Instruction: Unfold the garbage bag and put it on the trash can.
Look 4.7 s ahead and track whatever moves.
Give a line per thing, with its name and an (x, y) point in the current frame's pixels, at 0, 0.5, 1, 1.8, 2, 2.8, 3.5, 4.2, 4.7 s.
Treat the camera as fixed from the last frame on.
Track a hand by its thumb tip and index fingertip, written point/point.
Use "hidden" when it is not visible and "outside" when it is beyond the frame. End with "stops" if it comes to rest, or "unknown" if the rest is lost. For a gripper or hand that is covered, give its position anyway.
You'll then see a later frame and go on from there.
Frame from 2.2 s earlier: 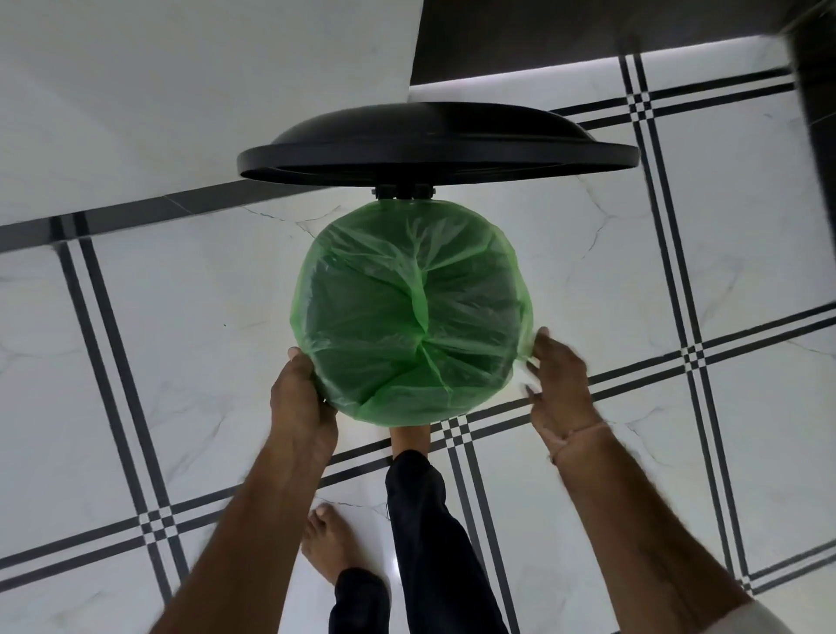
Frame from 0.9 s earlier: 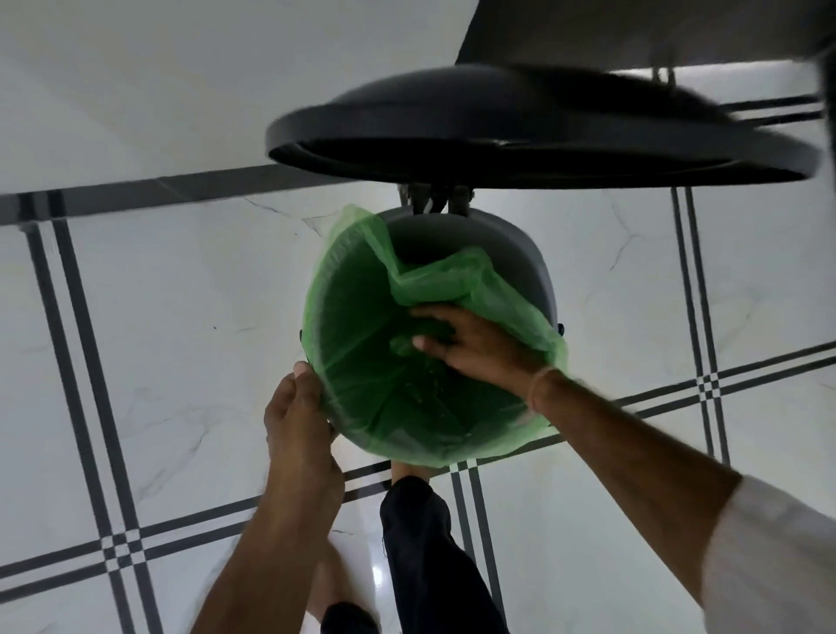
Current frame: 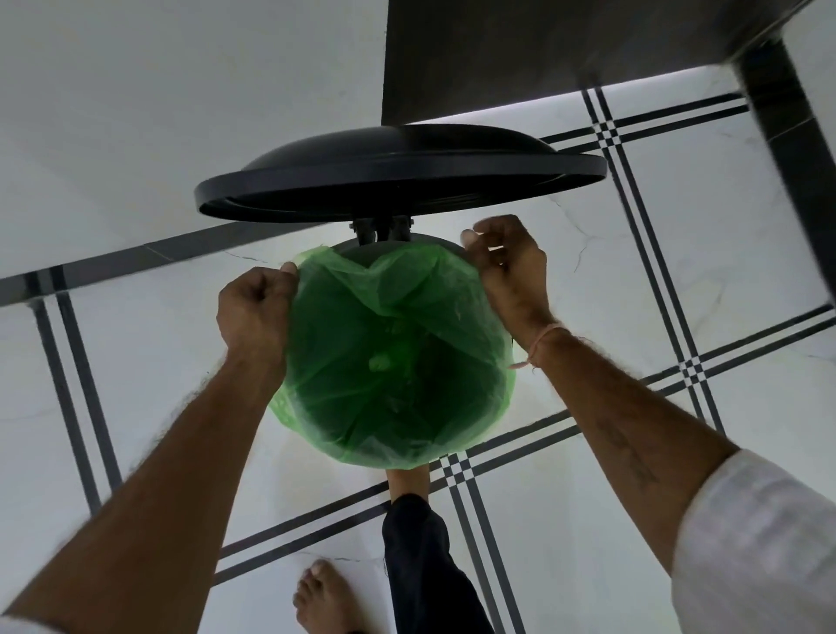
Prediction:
left hand: (291, 263)/(296, 294) (285, 263)/(288, 294) (288, 271)/(296, 293) (314, 412)/(315, 402) (310, 421)/(319, 410) (309, 426)/(334, 425) (332, 424)/(342, 418) (313, 408)/(334, 390) (285, 373)/(304, 370)
right hand: (464, 237)/(476, 239) (493, 250)/(499, 247) (507, 313)/(483, 295) (502, 395)/(486, 375) (507, 382)/(490, 377) (510, 391)/(493, 389) (487, 388)/(466, 374) (487, 364)/(476, 360) (509, 353)/(480, 353)

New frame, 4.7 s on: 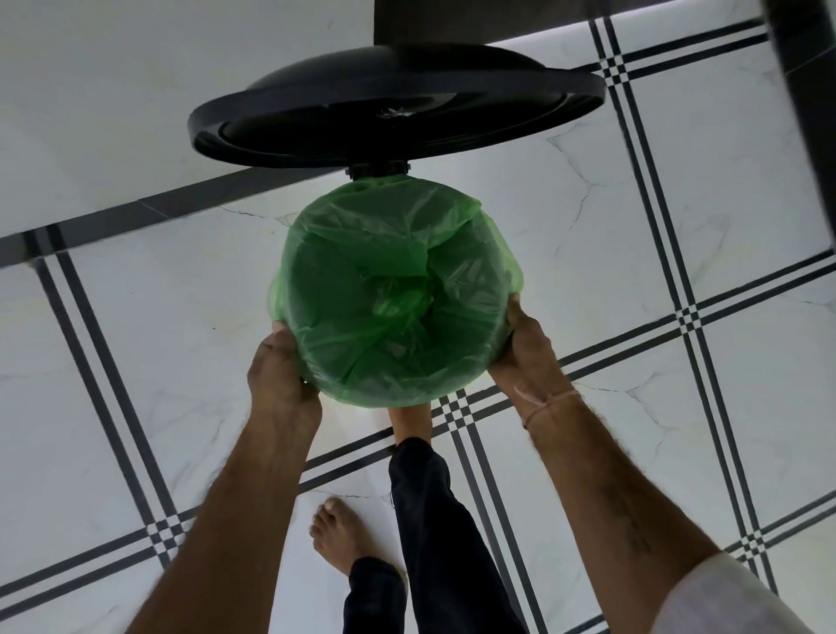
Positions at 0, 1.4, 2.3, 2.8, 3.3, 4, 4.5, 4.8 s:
left hand: (289, 322)/(308, 319) (289, 326)/(311, 326) (296, 337)/(312, 336) (308, 359)/(321, 356) (313, 353)/(322, 353) (302, 350)/(320, 336) (275, 240)/(287, 275) (284, 241)/(291, 265)
right hand: (507, 300)/(479, 300) (386, 314)/(386, 322) (506, 309)/(489, 310) (500, 325)/(490, 330) (506, 312)/(482, 312) (517, 297)/(488, 308) (505, 220)/(506, 249) (497, 240)/(485, 233)

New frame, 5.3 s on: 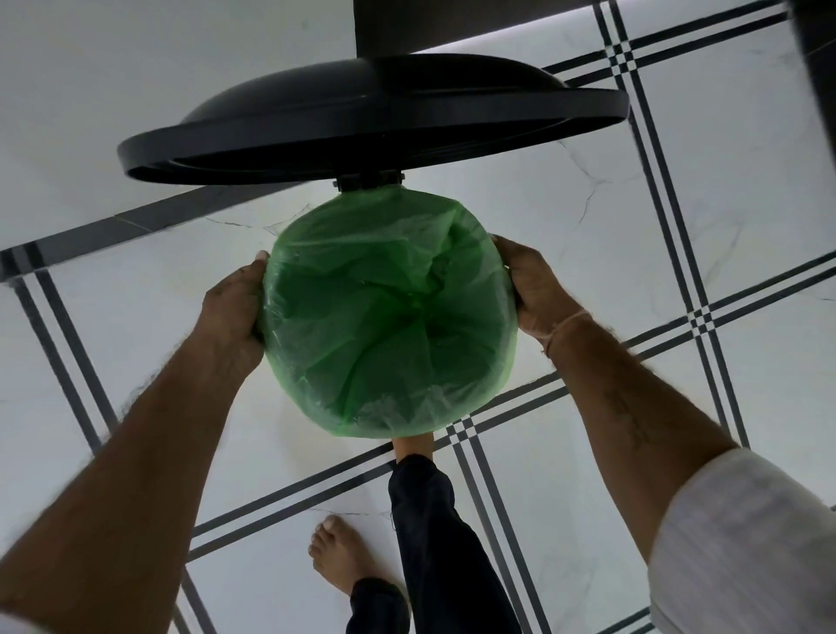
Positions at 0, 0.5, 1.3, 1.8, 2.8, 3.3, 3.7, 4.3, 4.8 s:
left hand: (278, 253)/(295, 264) (266, 303)/(278, 306) (251, 326)/(257, 322) (256, 323)/(274, 323) (258, 321)/(269, 307) (260, 318)/(268, 298) (266, 310)/(276, 301) (242, 311)/(277, 303) (305, 370)/(317, 362)
right hand: (477, 244)/(458, 253) (510, 281)/(498, 287) (522, 303)/(505, 284) (510, 299)/(506, 295) (505, 286)/(488, 267) (510, 286)/(493, 266) (507, 280)/(498, 271) (520, 276)/(523, 269) (513, 314)/(483, 318)

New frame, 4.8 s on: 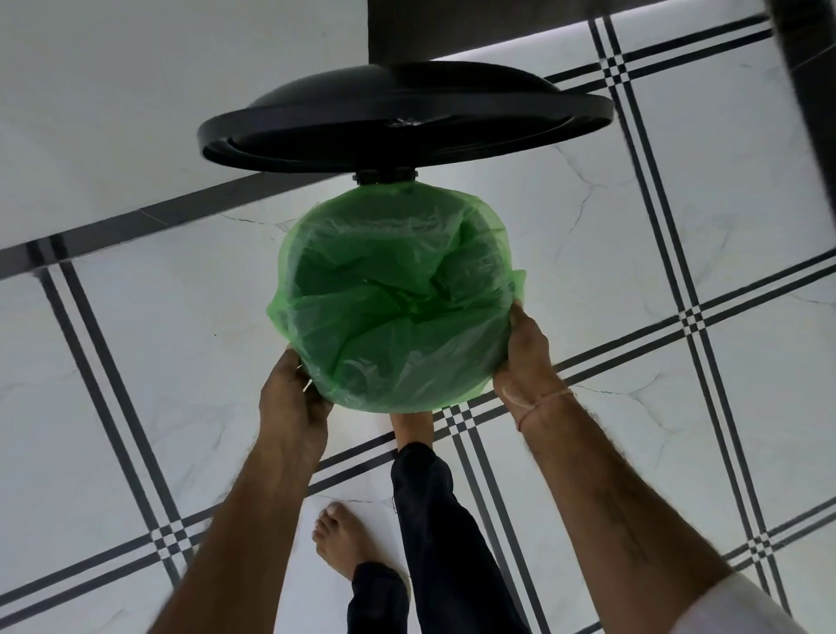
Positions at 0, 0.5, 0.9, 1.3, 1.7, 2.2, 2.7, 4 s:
green garbage bag: (396, 298) (396, 298) (398, 299) (401, 300) (404, 302) (402, 301) (400, 302) (423, 329)
black trash can lid: (405, 118) (405, 118) (405, 118) (405, 118) (405, 118) (405, 118) (405, 118) (413, 135)
left hand: (315, 351)/(326, 343) (274, 348)/(318, 349) (303, 363)/(330, 352) (329, 362)/(341, 362) (314, 364)/(336, 362) (310, 366)/(334, 364) (308, 369)/(334, 363) (198, 104)/(232, 117)
right hand: (508, 304)/(481, 307) (538, 314)/(502, 322) (493, 344)/(473, 341) (489, 343)/(471, 336) (508, 342)/(490, 341) (509, 340)/(500, 340) (495, 348)/(490, 344) (603, 86)/(553, 104)

